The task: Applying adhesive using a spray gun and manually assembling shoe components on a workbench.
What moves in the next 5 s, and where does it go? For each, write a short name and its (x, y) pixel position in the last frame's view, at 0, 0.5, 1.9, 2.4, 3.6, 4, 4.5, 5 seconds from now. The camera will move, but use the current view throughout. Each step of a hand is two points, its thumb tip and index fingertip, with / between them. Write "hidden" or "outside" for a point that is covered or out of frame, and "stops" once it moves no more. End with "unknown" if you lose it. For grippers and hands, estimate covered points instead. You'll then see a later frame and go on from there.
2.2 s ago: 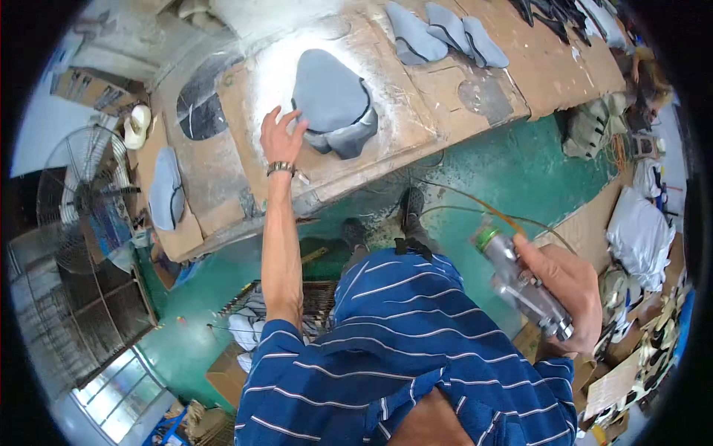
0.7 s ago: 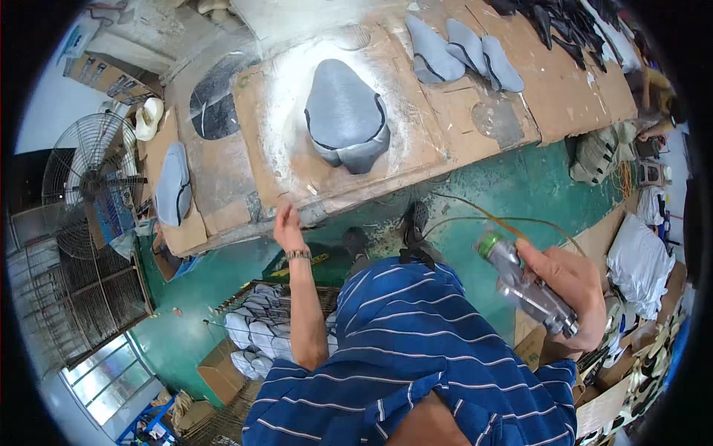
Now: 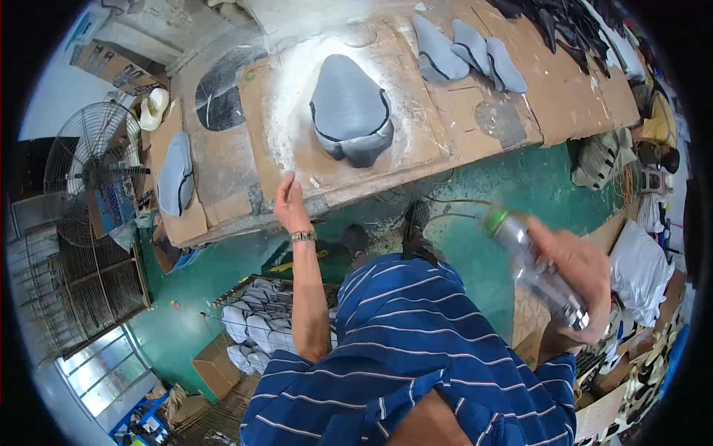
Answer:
metal spray gun with green collar: (535, 268) (566, 270) (575, 267) (573, 243) (279, 370) (357, 404) (469, 362) (536, 299)
grey fabric shoe upper: (349, 98) (349, 98) (487, 103) stops
left hand: (297, 180)/(292, 172) (325, 132)/(319, 119) (474, 129)/(464, 113) (347, 233)/(345, 227) (318, 263)/(321, 259) (311, 240)/(312, 235) (323, 122)/(315, 110) (317, 131)/(311, 119)
right hand: (536, 285)/(548, 212) (571, 288)/(574, 225) (568, 295)/(580, 242) (568, 259)/(573, 202) (302, 381)/(249, 325) (371, 406)/(343, 371) (470, 367)/(478, 320) (534, 313)/(548, 255)

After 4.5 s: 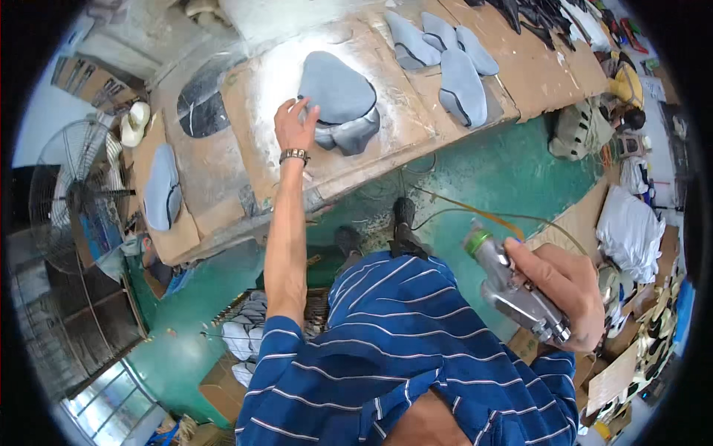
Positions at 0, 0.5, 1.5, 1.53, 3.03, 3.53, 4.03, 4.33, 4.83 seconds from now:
metal spray gun with green collar: (516, 287) (552, 226) (558, 177) (556, 182) (577, 221) (575, 223) (564, 229) (578, 209) (572, 166)
grey fabric shoe upper: (336, 88) (336, 88) (336, 88) (336, 88) (352, 74) (462, 9) (506, 94) (503, 101) (503, 101)
left hand: (313, 113)/(305, 103) (306, 124)/(298, 114) (300, 232)/(302, 231) (306, 239)/(307, 240) (327, 70)/(320, 65) outside (493, 98)/(495, 83) (471, 127)/(469, 116) (319, 280)/(316, 284)
right hand: (515, 297)/(516, 236) (554, 243)/(552, 184) (552, 199)/(546, 133) (553, 195)/(550, 129) (572, 234)/(576, 184) (572, 249)/(579, 201) (560, 247)/(571, 211) (575, 222)/(576, 187) (581, 184)/(562, 138)

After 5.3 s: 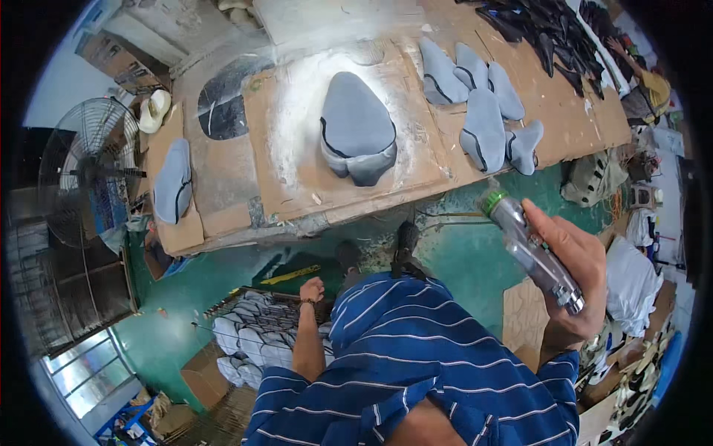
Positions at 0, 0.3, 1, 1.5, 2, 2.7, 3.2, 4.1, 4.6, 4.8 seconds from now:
metal spray gun with green collar: (533, 252) (273, 352) (180, 419) outside (527, 357) (576, 259) (570, 272) (570, 264) (537, 219) (465, 145)
stack of grey and black shoe uppers: (358, 115) (358, 115) (358, 115) (358, 115) (358, 115) (333, 128) (344, 122) (343, 121) (325, 109) (319, 104)
left hand: (318, 280)/(321, 280) (313, 277)/(315, 273) (314, 280)/(316, 277) (306, 237)/(305, 233) (335, 144)/(327, 132) (311, 165)/(303, 155) (340, 150)/(312, 129) (330, 145)/(319, 125) (309, 126)/(297, 111) (303, 125)/(294, 113)
right hand: (527, 271)/(528, 201) (477, 303)/(456, 224) (335, 422)/(290, 384) (415, 423)/(415, 389) (508, 362)/(524, 312) (545, 294)/(556, 246) (535, 307)/(546, 253) (535, 298)/(545, 249) (518, 247)/(514, 204) (461, 163)/(463, 133)

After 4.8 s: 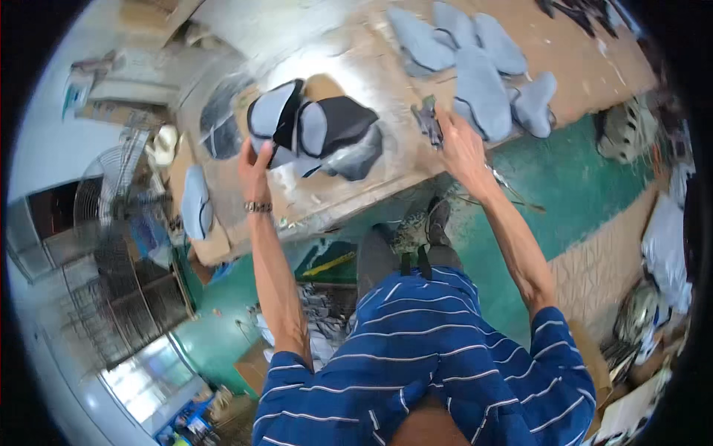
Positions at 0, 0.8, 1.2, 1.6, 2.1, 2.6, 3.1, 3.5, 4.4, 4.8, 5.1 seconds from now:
stack of grey and black shoe uppers: (275, 120) (250, 125) (210, 112) (213, 95) (277, 76) (257, 81) (273, 82) (234, 63) (268, 58) (271, 75) (246, 113)
grey fabric shoe upper: (312, 132) (287, 139) (263, 100) (270, 68) (294, 68) (300, 99) (268, 63) (233, 51) (261, 54) (265, 69) (241, 105)
left hand: (267, 144)/(260, 133) (231, 144)/(233, 133) (180, 125)/(185, 117) (190, 100)/(197, 89) (272, 98)/(263, 82) (238, 89)/(240, 78) (260, 100)/(257, 77) (232, 79)/(221, 54) (271, 77)/(278, 68) (266, 78)/(255, 72) (226, 130)/(224, 115)
right hand: (445, 139)/(440, 105) (297, 159)/(306, 162) (272, 75)/(272, 76) (267, 45)/(271, 45) (283, 80)/(282, 80) (316, 86)/(320, 89) (280, 69)/(272, 63) (240, 35)/(236, 36) (316, 18)/(300, 20) (356, 35)/(339, 36) (341, 70)/(327, 68)

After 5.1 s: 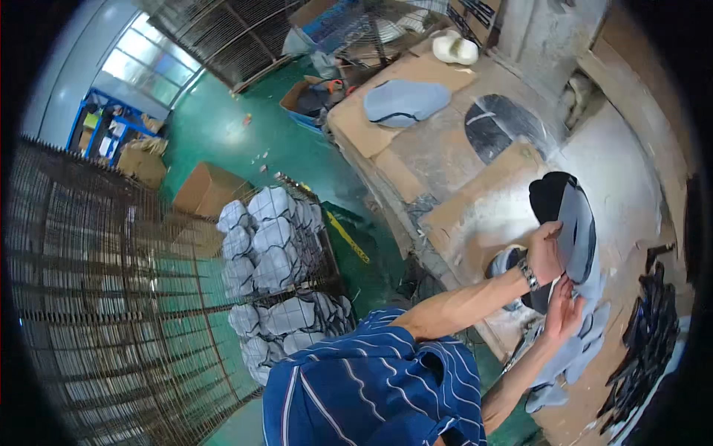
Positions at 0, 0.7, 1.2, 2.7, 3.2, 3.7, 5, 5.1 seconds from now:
metal spray gun with green collar: (524, 343) (524, 343) (524, 343) (524, 343) (524, 343) (524, 343) outside outside
stack of grey and black shoe uppers: (564, 226) (553, 236) (560, 261) (533, 281) (536, 270) (539, 285) (536, 279) (542, 270)
grey fabric shoe upper: (575, 229) (557, 239) (570, 259) (534, 281) (538, 269) (541, 285) (537, 279) (544, 270)
left hand: (560, 219)/(575, 221) (548, 225)/(554, 220) (547, 235)/(559, 238) (495, 252)/(501, 256) (498, 236)/(487, 219) (544, 264)/(543, 260) (522, 272)/(539, 260) (529, 268)/(544, 252)
right hand: (582, 293)/(582, 278) (580, 293)/(579, 296) (592, 287)/(597, 289) (524, 320)/(523, 314) (531, 305)/(529, 302) (534, 322)/(532, 321) outside outside

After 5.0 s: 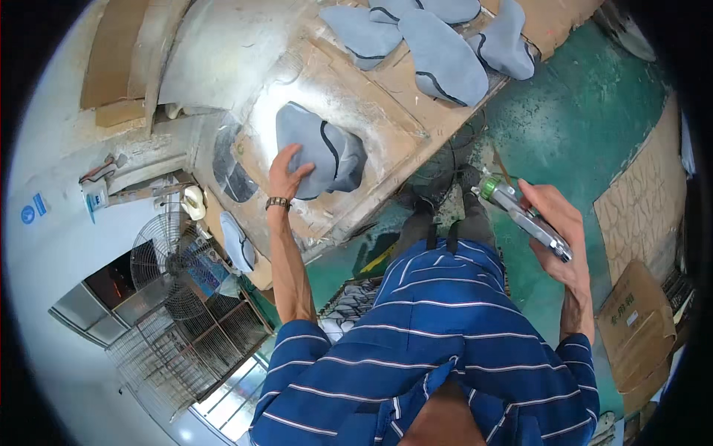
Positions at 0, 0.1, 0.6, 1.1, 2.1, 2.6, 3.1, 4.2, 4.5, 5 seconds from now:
metal spray gun with green collar: (524, 217) (526, 228) (547, 266) (544, 269) (312, 379) (301, 399) (304, 417) (475, 353) (489, 318) (506, 299)
grey fabric shoe upper: (310, 147) (300, 142) (300, 143) (297, 145) (297, 145) (297, 145) (297, 145) (302, 140) (293, 145) (311, 39)
left hand: (310, 165)/(297, 146) (306, 156)/(291, 138) (287, 147)/(277, 135) (266, 155)/(255, 150) (386, 278)/(383, 276) (375, 264)/(376, 260) (367, 257)/(366, 252) (290, 175)/(283, 170) (262, 171)/(251, 167) (278, 87)/(263, 81)
right hand: (531, 234)/(520, 185) (531, 247)/(522, 190) (542, 284)/(533, 221) (547, 274)/(535, 216) (319, 412)/(338, 338) (310, 408)/(305, 376) (314, 421)/(305, 400) (491, 365)/(484, 313) (512, 334)/(488, 286) (509, 312)/(506, 263)

